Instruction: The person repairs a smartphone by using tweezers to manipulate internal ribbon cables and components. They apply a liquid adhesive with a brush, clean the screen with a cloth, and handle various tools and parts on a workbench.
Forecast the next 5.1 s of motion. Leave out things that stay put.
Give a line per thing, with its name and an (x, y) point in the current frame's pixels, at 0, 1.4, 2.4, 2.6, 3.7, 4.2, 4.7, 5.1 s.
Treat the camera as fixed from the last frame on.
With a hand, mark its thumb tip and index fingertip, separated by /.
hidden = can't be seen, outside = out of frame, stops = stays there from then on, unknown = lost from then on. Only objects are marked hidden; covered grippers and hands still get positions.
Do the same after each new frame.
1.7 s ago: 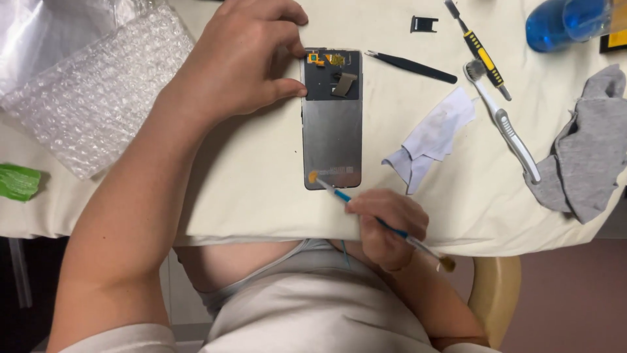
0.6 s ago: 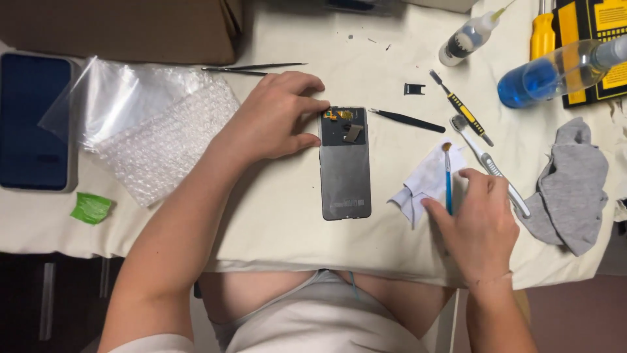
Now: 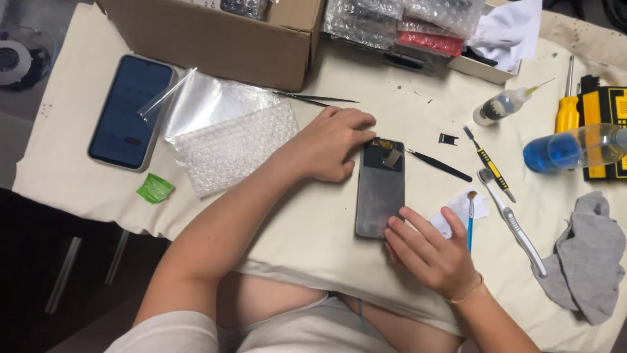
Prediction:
cracked phone screen: (380, 188) (382, 170) (384, 169) (384, 169) (380, 174) stops
spray bottle of blue liquid: (573, 150) (551, 184) (436, 235) (436, 234) (588, 157) (582, 159) stops
small white cloth: (443, 224) (443, 224) (443, 224) (443, 224) (443, 224) (443, 224) (462, 200) (438, 218)
left hand: (350, 164)/(377, 135) (376, 184)/(347, 177) (355, 221)/(378, 123) (354, 221)/(377, 123) (368, 180)/(386, 110) (362, 226)/(387, 128) (356, 224)/(383, 132) (349, 224)/(381, 131)
right hand: (389, 241)/(383, 235) (544, 158)/(567, 129) (409, 210)/(404, 206) (409, 209)/(410, 209) (626, 133)/outside (427, 240)/(453, 218) (462, 218)/(470, 209) (455, 213)/(454, 212)

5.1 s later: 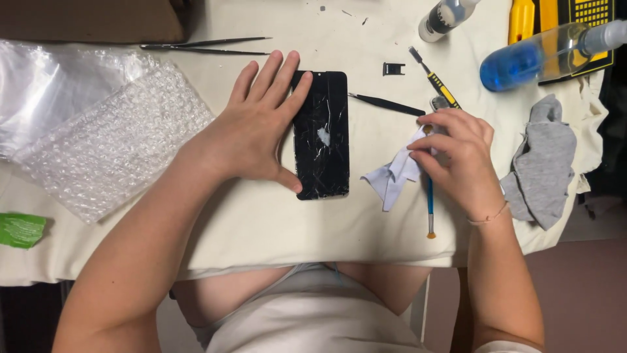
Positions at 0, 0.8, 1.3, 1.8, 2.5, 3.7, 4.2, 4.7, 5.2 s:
small white cloth: (394, 176) (347, 133) (320, 106) (313, 172) (312, 167) (325, 61) (319, 184) (316, 74) (331, 146)
left hand: (300, 194)/(310, 74) (298, 194)/(310, 75) (300, 195)/(301, 77) (298, 194)/(297, 65) (300, 180)/(288, 49) (301, 181)/(293, 51) (300, 181)/(299, 59) (299, 179)/(294, 67) (293, 180)/(293, 71)
right hand: (412, 153)/(412, 153) (367, 135)/(360, 133) (329, 159)/(319, 120) (333, 228)/(304, 190) (341, 236)/(305, 182) (337, 130)/(319, 66) (347, 242)/(316, 199) (323, 148)/(305, 84) (347, 213)/(327, 157)

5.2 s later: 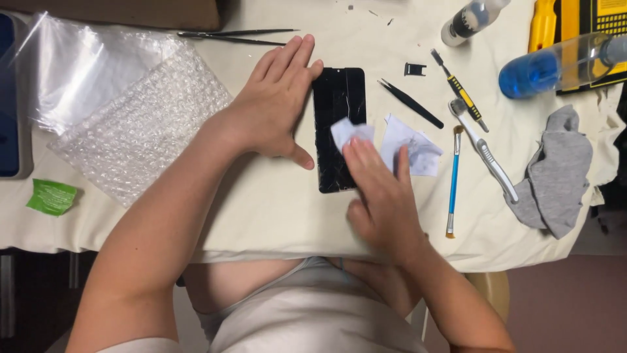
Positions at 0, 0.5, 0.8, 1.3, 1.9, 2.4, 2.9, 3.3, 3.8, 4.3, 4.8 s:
small white cloth: (353, 135) (346, 114) (354, 57) (338, 96) (332, 62) (330, 66) (342, 77) (367, 82) (358, 93) (375, 142) (374, 147)
left hand: (310, 171)/(318, 64) (324, 160)/(319, 49) (329, 146)/(320, 73) (329, 151)/(322, 70) (321, 141)/(304, 31) (317, 139)/(301, 32) (322, 145)/(301, 30) (327, 149)/(322, 57) (325, 145)/(326, 55) stops
right hand: (361, 204)/(346, 148) (352, 174)/(341, 124) (348, 122)/(344, 64) (335, 163)/(327, 105) (323, 124)/(316, 69) (322, 122)/(319, 73) (331, 138)/(330, 87) (360, 142)/(359, 93) (355, 156)/(351, 106) (371, 204)/(366, 148) (363, 208)/(365, 151)

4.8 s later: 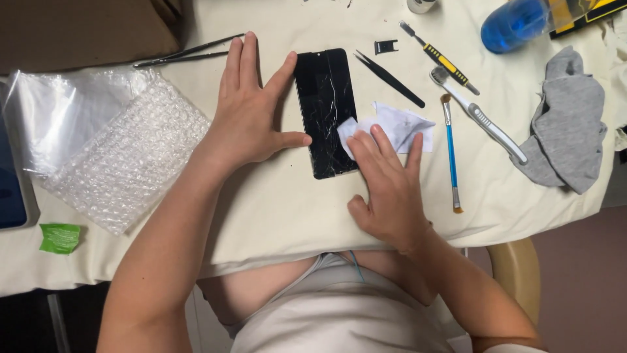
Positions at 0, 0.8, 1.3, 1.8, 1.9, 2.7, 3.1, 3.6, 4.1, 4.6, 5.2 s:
cracked phone screen: (328, 114) (328, 114) (328, 114) (328, 114) (328, 114) (325, 114) (414, 33) (411, 35) (358, 49) (328, 64) (302, 82)
small white cloth: (357, 135) (333, 136) (319, 142) (305, 59) (303, 54) (363, 48) (355, 49) stops
plain bubble wrap pouch: (127, 155) (127, 155) (127, 155) (127, 155) (127, 155) (151, 136) (232, 95) (264, 117) (248, 106) (237, 109) (239, 108)
left hand: (309, 143)/(293, 53) (312, 147)/(290, 59) (300, 135)/(288, 56) (302, 141)/(272, 40) (301, 138)/(275, 40) (208, 160)/(141, 69) (273, 134)/(259, 24) (302, 151)/(301, 45) (291, 139)/(273, 36) (280, 133)/(269, 33) (273, 133)/(276, 36)
right hand: (360, 199)/(350, 141) (340, 198)/(322, 142) (333, 202)/(306, 151) (306, 110)/(285, 60) (294, 97)/(287, 54) (291, 130)/(344, 66) (429, 39)/outside (376, 63)/(397, 5) (413, 39)/(387, 20) (360, 72)/(401, 39) (342, 74)/(370, 55)

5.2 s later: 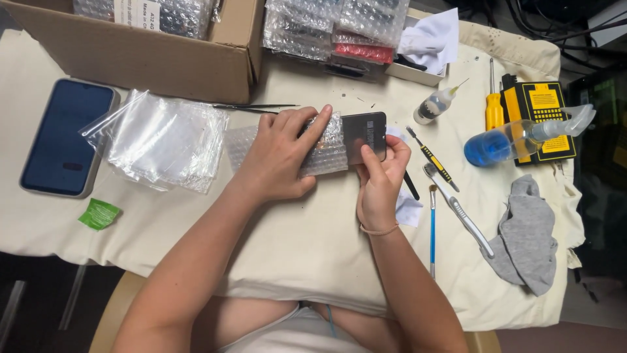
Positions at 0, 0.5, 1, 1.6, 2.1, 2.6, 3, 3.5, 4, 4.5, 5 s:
cracked phone screen: (335, 144) (289, 151) outside outside outside outside outside outside hidden hidden hidden
plain bubble wrap pouch: (287, 149) (289, 151) outside outside outside outside outside outside hidden hidden hidden
bubble wrap pouch with white label: (139, 14) (139, 14) (139, 14) (139, 14) (152, 25) outside (311, 126) (317, 150) (285, 146) (229, 131) (235, 133)
phone screen with long black ribbon cable: hidden hidden hidden hidden (171, 32) outside (320, 133) (314, 153) (363, 153) (390, 135) (336, 171)
black straight tweezers: (409, 182) (409, 182) (409, 182) (409, 182) hidden hidden hidden hidden hidden hidden (404, 157)
left hand: (303, 174)/(330, 110) (315, 177)/(333, 109) (330, 169)/(307, 137) (278, 106)/(267, 117) (223, 93)/(215, 96) (237, 103)/(232, 102) (319, 146)/(328, 110) (309, 161)/(323, 120) (264, 177)/(293, 109) (319, 157)/(305, 133) (327, 160)/(325, 159)
right hand: (366, 146)/(388, 139) (351, 160)/(348, 146) outside (364, 2)/outside (194, 43)/(200, 13) outside (347, 143)/(354, 128) (356, 171)/(364, 156) (414, 148)/(410, 144) (423, 162)/(434, 156) (396, 166)/(402, 164)

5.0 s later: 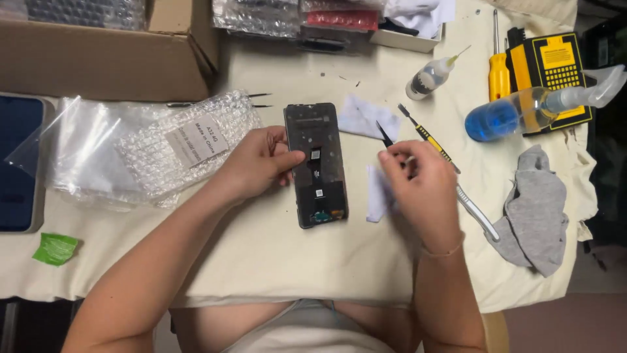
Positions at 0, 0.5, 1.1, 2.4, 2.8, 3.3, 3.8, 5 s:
blue-handled brush: (431, 217) (431, 217) (431, 217) (438, 202) (435, 171) hidden hidden hidden
smudged white cloth: (379, 194) (379, 194) (391, 194) (390, 195) (414, 179) (422, 173) stops
black straight tweezers: (391, 145) (394, 141) (291, 106) (280, 156) (281, 155) (277, 158) (275, 155) (279, 166)
long thin dark tweezers: (219, 102) (219, 102) (219, 102) (219, 102) (219, 102) (219, 102) (268, 93) (364, 164)
left hand: (303, 157)/(302, 154) (308, 152)/(288, 151) (286, 118)/(296, 126) (282, 161)/(287, 162) (284, 158)/(289, 157) (283, 163)/(285, 164) (283, 158)/(285, 161) (278, 162)/(284, 170)
right hand: (382, 156)/(390, 152) (401, 158)/(407, 153) (403, 201)/(416, 186) (434, 198)/(448, 187) (421, 190)/(413, 186) (282, 111)/(276, 91) (311, 84)/(311, 85) (356, 172)/(353, 163)

